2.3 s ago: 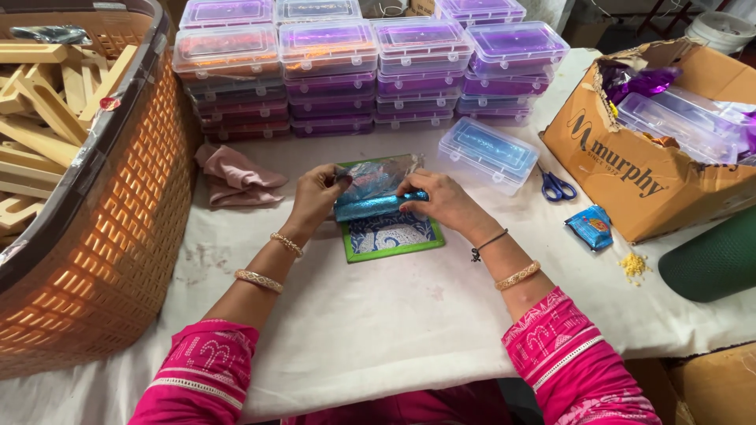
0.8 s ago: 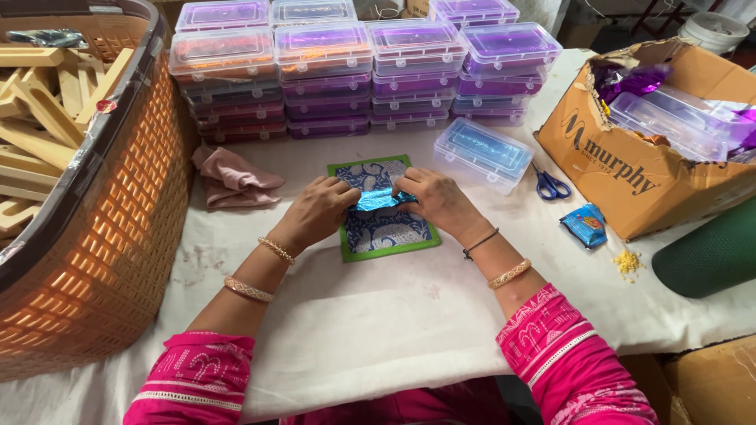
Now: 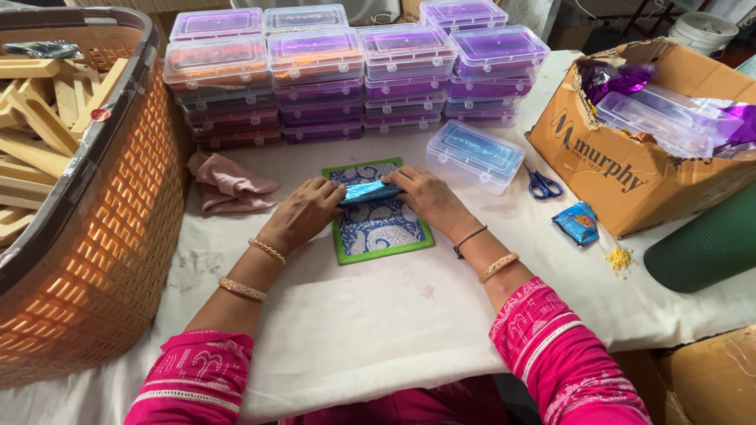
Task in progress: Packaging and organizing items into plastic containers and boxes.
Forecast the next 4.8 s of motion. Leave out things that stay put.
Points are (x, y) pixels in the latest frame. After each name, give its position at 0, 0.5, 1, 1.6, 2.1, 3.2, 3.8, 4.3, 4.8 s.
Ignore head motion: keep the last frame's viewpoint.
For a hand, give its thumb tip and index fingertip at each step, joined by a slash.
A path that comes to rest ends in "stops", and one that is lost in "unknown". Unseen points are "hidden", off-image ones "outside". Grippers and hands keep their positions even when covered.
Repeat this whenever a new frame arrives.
blue foil-wrapped roll: (367, 191) (368, 195) (379, 193) (380, 195) (382, 199) (368, 202) (369, 195) (367, 190) (366, 187)
left hand: (340, 210)/(342, 192) (340, 212)/(341, 193) (365, 208)/(375, 191) (364, 210)/(378, 194) (364, 208)/(370, 200) (340, 210)/(339, 204) (334, 203)/(340, 198) (335, 204)/(335, 198) (334, 204)/(333, 192)
right hand: (398, 198)/(386, 179) (394, 197)/(390, 181) (394, 184)/(396, 179) (395, 179)/(396, 176) (395, 196)/(395, 190) (397, 208)/(396, 197) (398, 191)/(396, 188) (398, 200)/(394, 182) (399, 193)/(390, 173)

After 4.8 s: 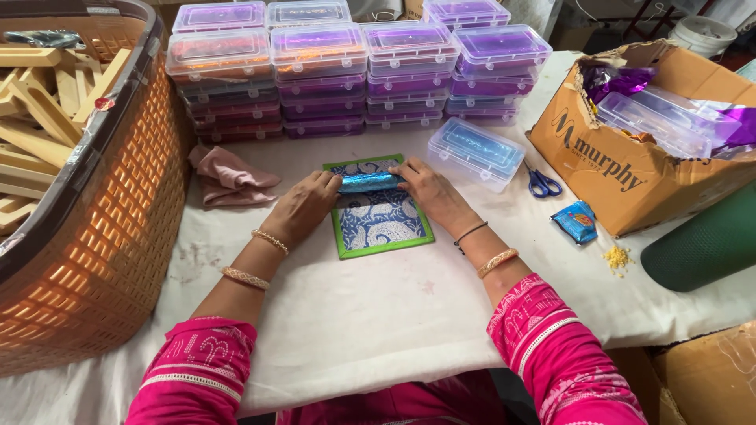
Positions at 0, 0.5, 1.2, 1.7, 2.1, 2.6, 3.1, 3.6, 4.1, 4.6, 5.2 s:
blue foil-wrapped roll: (367, 182) (372, 183) (372, 184) (391, 172) (467, 162) (476, 163) (477, 163) (476, 165) (479, 166) stops
left hand: (335, 198)/(334, 186) (338, 194)/(337, 178) (335, 197)/(340, 180) (355, 178)/(357, 164) (426, 156)/(429, 147) (447, 151)/(447, 142) (449, 153)/(451, 145) (449, 152)/(454, 143) (444, 151)/(451, 146) (443, 155)/(448, 154) (477, 190)/(475, 180)
right hand: (400, 188)/(392, 168) (401, 187)/(396, 168) (462, 173)/(470, 136) (516, 140)/(519, 127) (523, 129)/(525, 123) (526, 125)/(540, 140) (511, 163)/(515, 160) (506, 170)/(511, 166) (505, 168)/(511, 165) (506, 168)/(513, 162) (501, 165)/(504, 156)

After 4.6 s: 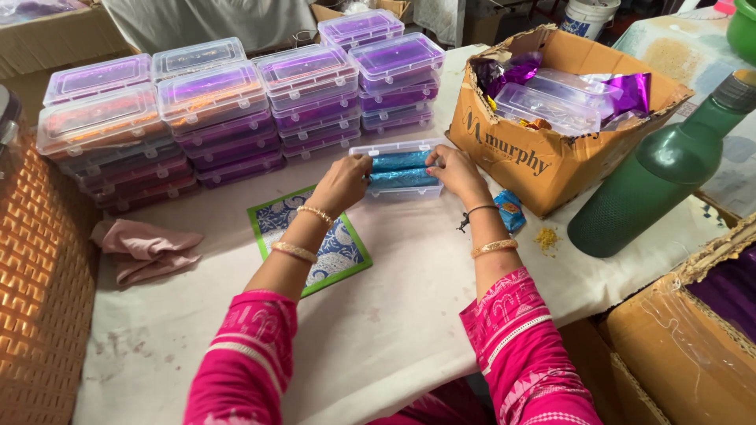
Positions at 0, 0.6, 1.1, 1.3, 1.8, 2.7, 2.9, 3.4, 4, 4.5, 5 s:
clear plastic box with blue contents: (398, 170) (390, 171) (390, 173) (387, 176) (388, 176) (389, 178) (389, 178) (389, 176) (389, 177) (379, 166) (373, 167)
left hand: (362, 174)/(367, 172) (400, 202)/(395, 193) (377, 179)/(376, 180) (297, 165)/(289, 172) (389, 230)/(390, 213) (368, 216)/(373, 184) (366, 213)/(372, 191) (359, 214)/(372, 188) (360, 213)/(368, 187) (358, 206)/(358, 181) (357, 206)/(360, 169)
right hand: (427, 172)/(432, 165) (423, 170)/(423, 160) (421, 170)/(423, 162) (420, 170)/(422, 161) (422, 171)/(424, 161) (440, 151)/(439, 148) (424, 161)/(430, 156) (418, 195)/(411, 158) (418, 202)/(411, 161) (405, 184)/(407, 155) (395, 183)/(404, 155)

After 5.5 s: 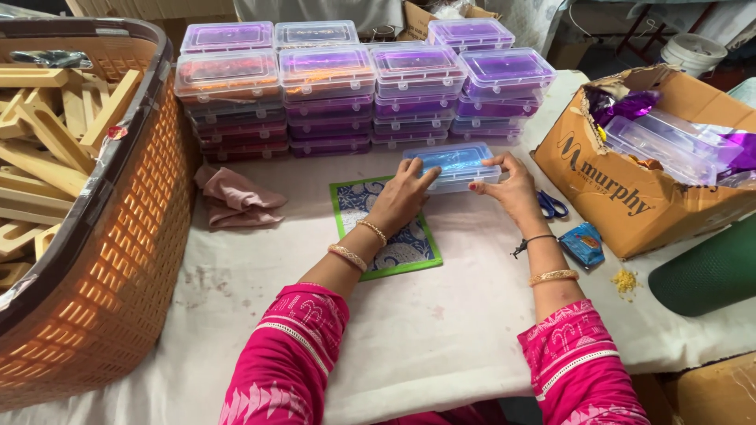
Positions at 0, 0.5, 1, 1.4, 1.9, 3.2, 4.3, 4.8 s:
clear plastic box with blue contents: (451, 168) (452, 167) (446, 171) (444, 169) (441, 170) (342, 136) (230, 54) (230, 50)
left hand: (425, 197)/(439, 167) (425, 197)/(438, 167) (423, 195)/(437, 166) (412, 179)/(443, 160) (413, 179)/(445, 161) (328, 147)/(333, 124) (234, 74)/(241, 54) (236, 75)/(241, 50)
right hand: (469, 187)/(486, 166) (465, 186)/(485, 167) (482, 167)/(483, 167) (480, 165)/(481, 166) (480, 165)/(479, 164) (457, 170)/(446, 174) (443, 186)/(436, 191) (440, 189)/(434, 194)

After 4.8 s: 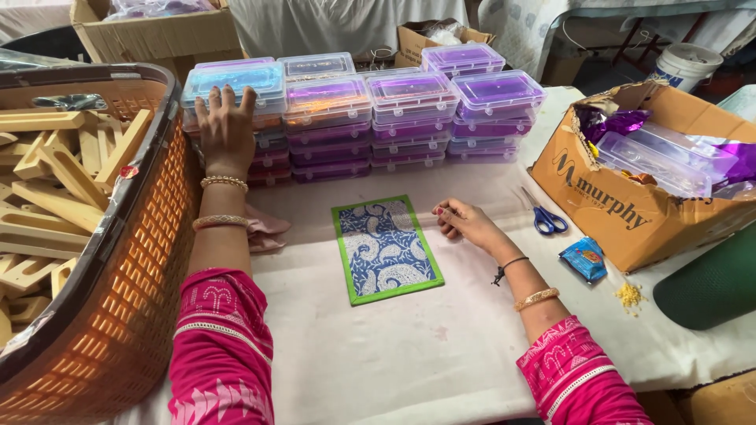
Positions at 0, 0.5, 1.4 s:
pink cloth: (265, 230) (265, 230) (369, 205)
left hand: (240, 112)/(244, 89) (248, 149)/(249, 143) (373, 195)/(378, 184)
right hand: (441, 210)/(437, 215) (434, 217)/(434, 217) (425, 214)/(417, 205)

